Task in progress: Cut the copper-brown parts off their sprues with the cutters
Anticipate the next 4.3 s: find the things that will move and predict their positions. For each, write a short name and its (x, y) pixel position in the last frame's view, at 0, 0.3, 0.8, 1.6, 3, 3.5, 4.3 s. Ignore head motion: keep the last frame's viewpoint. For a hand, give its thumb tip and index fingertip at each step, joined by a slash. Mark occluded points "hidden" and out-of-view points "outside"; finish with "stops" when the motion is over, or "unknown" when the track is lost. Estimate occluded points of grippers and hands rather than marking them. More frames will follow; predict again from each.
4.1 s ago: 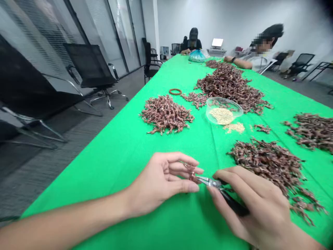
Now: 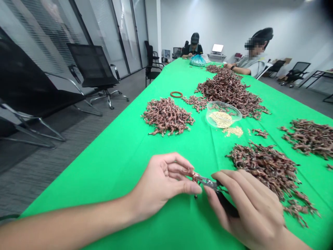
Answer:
black-handled cutters: (217, 191) (217, 192) (215, 191) (230, 175) (305, 136) (284, 131) (267, 126)
left hand: (204, 194)/(191, 172) (205, 200)/(192, 176) (206, 196)/(192, 174) (174, 79)/(167, 68) (272, 188)/(251, 159) (280, 203)/(261, 153) (265, 190)/(253, 155)
right hand: (209, 186)/(215, 178) (207, 188)/(215, 181) (206, 189)/(213, 180) (222, 171)/(225, 166) (296, 124)/(282, 130) (291, 130)/(288, 138) (258, 130)/(259, 128)

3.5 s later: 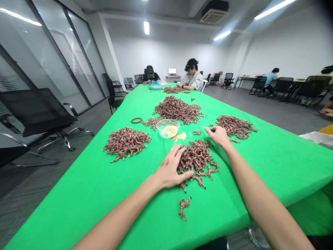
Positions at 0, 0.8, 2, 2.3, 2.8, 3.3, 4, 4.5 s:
black-handled cutters: (198, 132) (198, 129) (250, 115) (233, 115) (232, 121) (225, 127) (215, 124) (196, 127)
heap of copper-brown parts: (235, 127) (235, 127) (235, 127) (231, 129) (227, 130) (218, 138) (216, 140) (216, 141)
left hand: (194, 175)/(186, 150) (189, 171)/(185, 152) (183, 167)/(182, 149) stops
right hand: (205, 129)/(208, 134) (195, 133)/(195, 132) (241, 114)/(244, 117) (228, 117)/(231, 119) (227, 122)/(228, 123) (220, 128)/(221, 130) (211, 123)/(211, 125) (195, 129)/(196, 130)

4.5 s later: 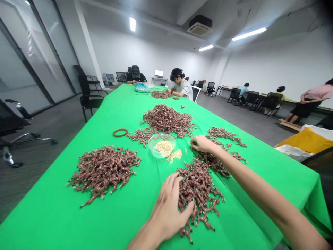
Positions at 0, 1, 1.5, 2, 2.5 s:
black-handled cutters: (194, 144) (232, 142) (237, 154) (258, 171) (234, 242)
left hand: (190, 202)/(183, 180) (200, 223)/(189, 177) outside/(204, 190) (198, 212)/(200, 181) outside/(243, 235)
right hand: (192, 146)/(193, 147) (227, 142)/(225, 142) (236, 155)/(235, 156) (247, 166)/(243, 166) (258, 248)/(241, 208)

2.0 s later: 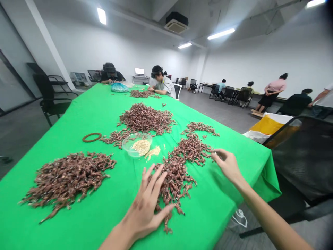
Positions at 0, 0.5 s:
black-handled cutters: (221, 156) (191, 218)
left hand: (168, 202)/(168, 173) (198, 227)/(201, 211)
right hand: (212, 153)/(211, 154) (206, 217)/(199, 188)

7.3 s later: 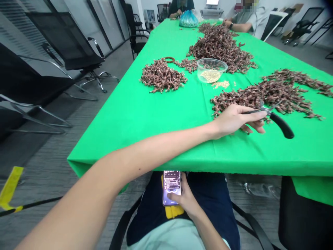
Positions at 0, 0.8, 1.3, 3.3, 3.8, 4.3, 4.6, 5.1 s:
black-handled cutters: (272, 116) (258, 106) (257, 107) (256, 107) (256, 106) (255, 97) (250, 94) (251, 96)
left hand: (271, 114)/(264, 125) (262, 101)/(252, 115) (262, 102)/(252, 116) (259, 107)/(250, 117) (253, 104)/(248, 115) (254, 100)/(257, 107) (250, 97)/(256, 103) (255, 101)/(259, 94)
right hand: (169, 195)/(176, 173) (172, 190)/(175, 170) (162, 198)/(176, 173) unknown

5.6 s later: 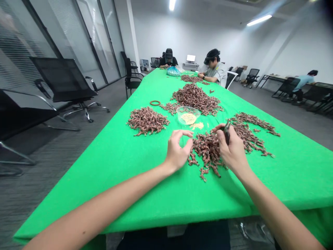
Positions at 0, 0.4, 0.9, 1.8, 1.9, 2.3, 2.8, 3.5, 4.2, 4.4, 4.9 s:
black-handled cutters: (227, 132) (211, 120) (199, 144) (196, 149) (197, 149) (201, 147) (200, 148) (193, 153) stops
copper-brown plastic part: hidden (190, 154) (179, 146) (177, 148) (178, 146) (175, 146) (173, 140) (178, 150) stops
copper-brown plastic part: hidden hidden hidden (166, 144) (170, 148) (173, 153) (174, 155) hidden hidden hidden hidden
left hand: (191, 140)/(194, 139) (195, 157)/(189, 155) (180, 141)/(178, 143) (180, 141)/(176, 143) (180, 141)/(176, 143) (176, 138)/(173, 141) (176, 138)/(174, 136) (181, 153)/(181, 146) (181, 145)/(186, 150) (182, 150)/(186, 152) (183, 153)/(185, 151)
right hand: (218, 132)/(215, 131) (216, 115)/(206, 124) (194, 148)/(195, 140) (192, 152)/(192, 142) (193, 151)/(191, 142) (196, 149)/(195, 148) (197, 151)/(194, 147) (190, 155)/(192, 146) stops

